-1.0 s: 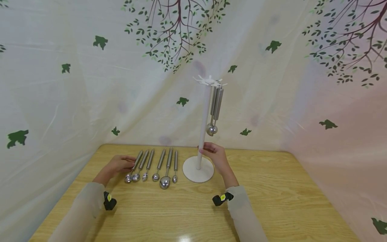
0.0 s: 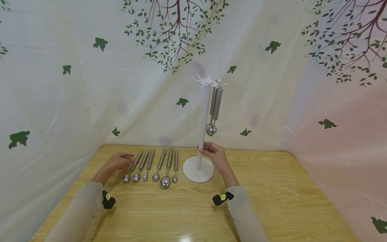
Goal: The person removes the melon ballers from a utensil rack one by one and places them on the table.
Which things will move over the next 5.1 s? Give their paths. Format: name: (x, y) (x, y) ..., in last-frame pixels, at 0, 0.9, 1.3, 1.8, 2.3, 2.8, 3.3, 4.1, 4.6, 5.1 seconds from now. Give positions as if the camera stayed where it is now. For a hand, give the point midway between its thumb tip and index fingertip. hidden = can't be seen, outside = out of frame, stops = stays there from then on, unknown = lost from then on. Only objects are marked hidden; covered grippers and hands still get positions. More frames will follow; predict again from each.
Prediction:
small steel melon baller: (216, 111) (216, 111) (216, 111) (206, 113) (206, 114) (207, 114) (206, 114) (207, 113) (205, 112) (187, 122)
left hand: (135, 158) (182, 128) (203, 119) (207, 117) (207, 119) (206, 119) (206, 119) (206, 117) (205, 117) (186, 127)

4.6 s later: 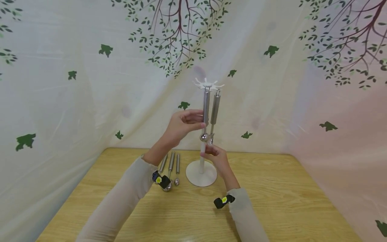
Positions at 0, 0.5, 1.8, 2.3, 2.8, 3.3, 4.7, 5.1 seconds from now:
small steel melon baller: (206, 114) (188, 124) (133, 153) (125, 158) (125, 162) (126, 165) (131, 167) (130, 167)
left hand: (205, 119) (187, 129) (133, 156) (124, 160) (126, 162) (127, 165) (131, 167) (131, 167)

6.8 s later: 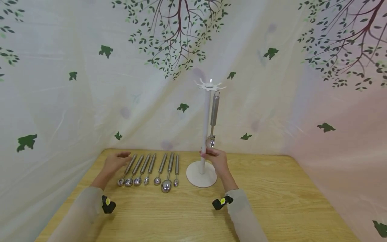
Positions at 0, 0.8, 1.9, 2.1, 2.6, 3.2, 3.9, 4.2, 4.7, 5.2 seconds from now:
large steel scoop: (213, 120) (213, 120) (210, 122) (210, 121) (210, 122) (210, 122) (210, 124) (210, 124) (211, 121) (201, 126)
left hand: (132, 155) (189, 129) (209, 122) (209, 122) (210, 122) (209, 123) (209, 124) (209, 124) (211, 122) (201, 127)

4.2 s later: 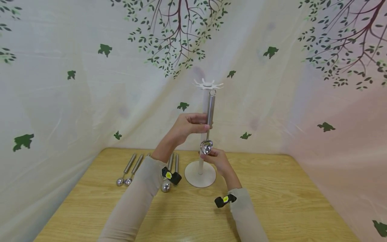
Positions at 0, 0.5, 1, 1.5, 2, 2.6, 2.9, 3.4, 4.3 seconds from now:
large steel scoop: (210, 123) (211, 120) (200, 125) (177, 128) (150, 136) (131, 147) (125, 151) (117, 157) (116, 167)
left hand: (209, 123) (210, 121) (201, 126) (177, 130) (151, 136) (132, 145) (127, 149) (118, 153) (118, 162)

